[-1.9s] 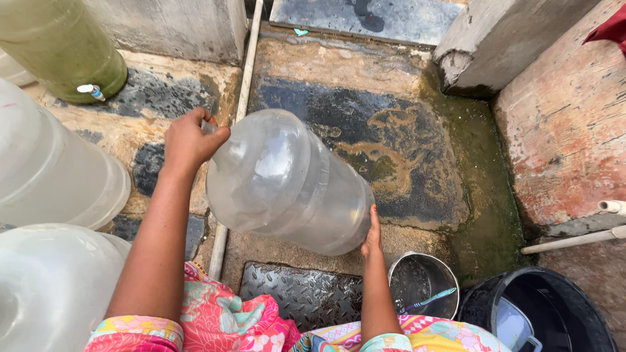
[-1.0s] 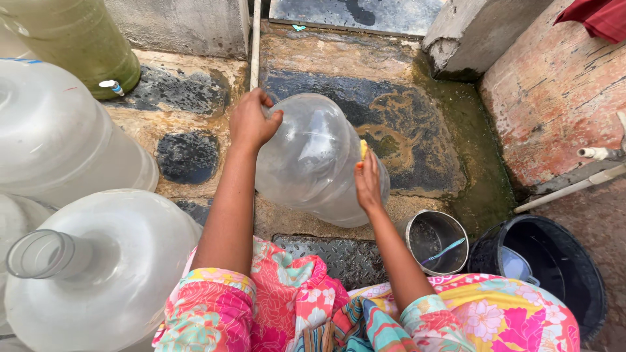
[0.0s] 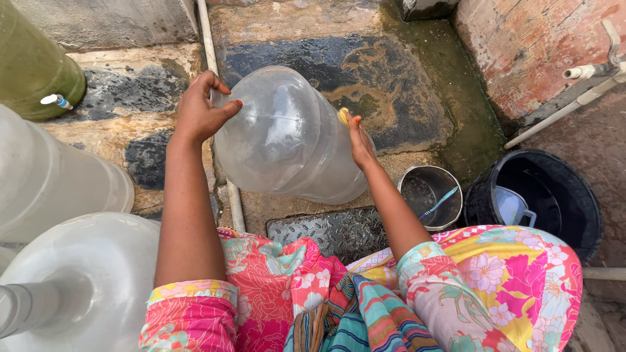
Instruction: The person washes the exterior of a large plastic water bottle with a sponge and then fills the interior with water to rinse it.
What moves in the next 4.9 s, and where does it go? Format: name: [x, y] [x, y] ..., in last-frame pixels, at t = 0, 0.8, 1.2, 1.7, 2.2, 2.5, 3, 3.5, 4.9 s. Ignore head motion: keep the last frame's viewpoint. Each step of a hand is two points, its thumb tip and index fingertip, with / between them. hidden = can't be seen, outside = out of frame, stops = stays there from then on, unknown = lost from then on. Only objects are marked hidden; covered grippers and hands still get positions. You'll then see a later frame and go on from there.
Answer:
large clear plastic water bottle: [291, 137] [289, 132] [288, 128] [295, 130] [293, 125] [291, 124] [279, 133] [284, 149] [268, 139]
yellow sponge: [344, 116] [308, 106] [303, 113] [257, 167] [363, 146] [353, 130] [367, 145] [371, 149] [340, 122]
left hand: [239, 107]/[222, 94] [236, 99]/[219, 93] [236, 99]/[221, 91] [250, 96]/[235, 87] [243, 93]/[228, 84] [236, 95]/[223, 88] [216, 98]/[202, 95] [201, 107]/[178, 116] [322, 121]/[318, 111]
right hand: [358, 116]/[347, 108] [296, 158]/[310, 107] [280, 165]/[306, 112] [246, 221]/[241, 169] [348, 162]/[365, 145] [362, 137]/[354, 122] [376, 142]/[368, 142] [368, 146]/[364, 146] [359, 117]/[335, 124]

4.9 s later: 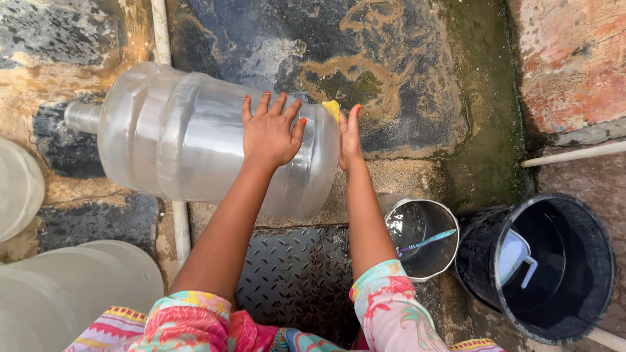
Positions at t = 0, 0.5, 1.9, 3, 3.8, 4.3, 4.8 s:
large clear plastic water bottle: [215, 140] [217, 138] [212, 135] [222, 135] [259, 145] [277, 142] [254, 128]
yellow sponge: [332, 110] [341, 155] [321, 209] [317, 97] [331, 152] [323, 127] [314, 84]
left hand: [300, 122]/[297, 101] [299, 115]/[298, 98] [299, 105]/[297, 94] [303, 102]/[298, 96] [200, 127]/[148, 102] [230, 169]/[198, 129] [214, 172]/[183, 138]
right hand: [359, 110]/[325, 110] [381, 180]/[331, 160] [352, 199]/[323, 182] [329, 75]/[308, 92] [308, 178]/[337, 142] [315, 143]/[328, 116] [296, 118]/[318, 74]

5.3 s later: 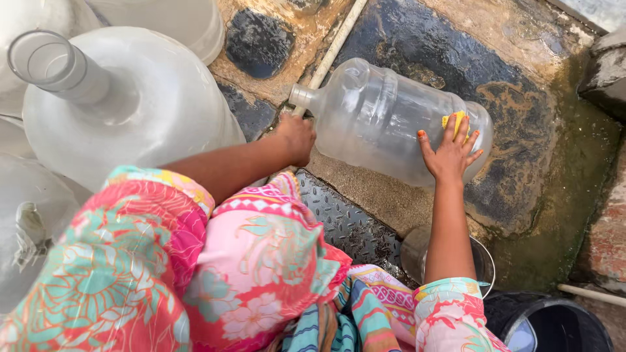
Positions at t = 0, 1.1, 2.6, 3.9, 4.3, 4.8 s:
large clear plastic water bottle: [396, 122] [394, 123] [380, 168] [389, 171] [389, 154] [377, 168]
yellow sponge: [455, 122] [481, 163] [467, 146] [428, 169] [479, 195] [452, 155]
left hand: [303, 155]/[303, 137] [307, 121]/[314, 87] [358, 132]/[356, 117] [360, 121]/[359, 108] [342, 116]/[327, 91] [346, 104]/[344, 98]
right hand: [419, 134]/[454, 115] [465, 152]/[477, 157] [460, 144]/[471, 142] [394, 185]/[428, 168] [467, 187]/[468, 195] [429, 154]/[455, 153]

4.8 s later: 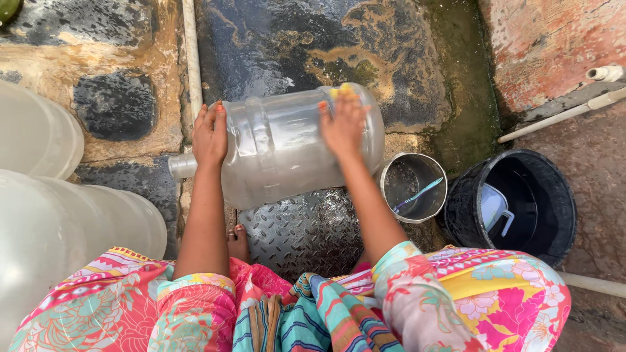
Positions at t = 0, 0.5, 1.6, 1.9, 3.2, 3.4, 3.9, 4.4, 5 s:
large clear plastic water bottle: [289, 145] [286, 144] [291, 139] [294, 145] [291, 135] [287, 132] [286, 128] [285, 128] [287, 141]
yellow sponge: [341, 94] [336, 109] [243, 103] [298, 131] [226, 113] [305, 103] [237, 142] [382, 133] [290, 119]
left hand: [220, 110]/[218, 104] [200, 105]/[222, 105] [217, 108]/[220, 102] [217, 113]/[211, 98] [221, 125]/[204, 111] [218, 119]/[202, 111] [216, 114]/[201, 105] [203, 139]/[198, 129] [214, 122]/[195, 123]
right hand: [322, 105]/[344, 90] [316, 136]/[333, 104] [238, 127]/[238, 102] [286, 169]/[292, 133] [218, 147]/[224, 113] [280, 135]/[299, 98] [234, 187]/[237, 146] [371, 124]/[376, 119] [259, 161]/[283, 117]

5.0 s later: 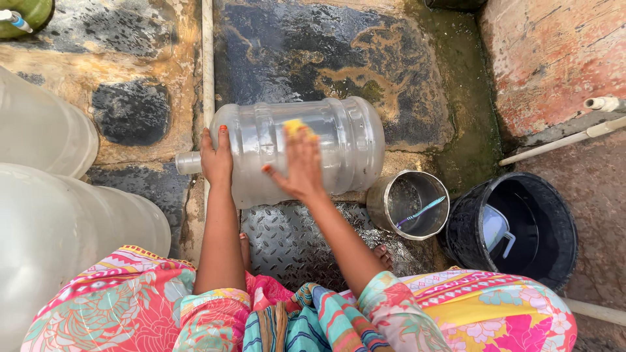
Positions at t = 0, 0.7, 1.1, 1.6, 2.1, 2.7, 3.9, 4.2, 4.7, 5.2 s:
large clear plastic water bottle: [291, 151] [295, 146] [295, 145] [296, 145] [296, 138] [294, 147] stops
yellow sponge: [296, 129] [271, 147] [306, 103] [298, 134] [390, 143] [276, 135] [379, 129] [268, 119] [367, 109] [265, 129]
left hand: [224, 128]/[205, 129] [226, 126]/[209, 126] [227, 125]/[210, 126] [227, 123]/[210, 124] [221, 146]/[209, 138] [220, 133]/[203, 136] [233, 136]/[205, 132] [233, 135]/[207, 129] [239, 128]/[210, 123] [237, 129]/[222, 113]
right hand: [264, 167]/[290, 127] [265, 187]/[277, 147] [291, 109]/[310, 94] [287, 163]/[296, 130] [376, 132]/[380, 144] [253, 166]/[268, 134] [365, 127]/[389, 119] [249, 148]/[262, 121] [360, 117]/[365, 104] [259, 167]/[254, 138]

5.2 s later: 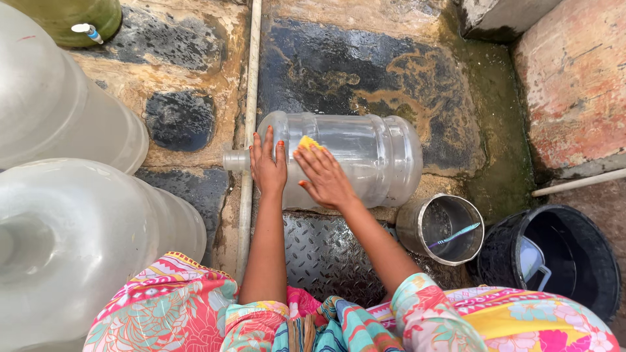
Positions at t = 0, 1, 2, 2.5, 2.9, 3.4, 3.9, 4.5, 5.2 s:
yellow sponge: [309, 146] [383, 141] [323, 163] [373, 156] [413, 150] [406, 122] [296, 138] [292, 163] [287, 189]
left hand: [282, 143]/[269, 128] [289, 148]/[260, 135] [290, 146]/[263, 136] [282, 159]/[255, 146] [297, 156]/[275, 131] [297, 158]/[275, 133] [275, 150]/[275, 132] [264, 176]/[255, 162] [279, 153]/[256, 154]
right hand: [300, 181]/[297, 153] [352, 155]/[376, 136] [312, 195]/[318, 169] [431, 163]/[422, 160] [386, 152]/[402, 141] [385, 132]/[399, 121] [283, 170]/[286, 142] [419, 167]/[423, 164] [285, 228]/[286, 196]

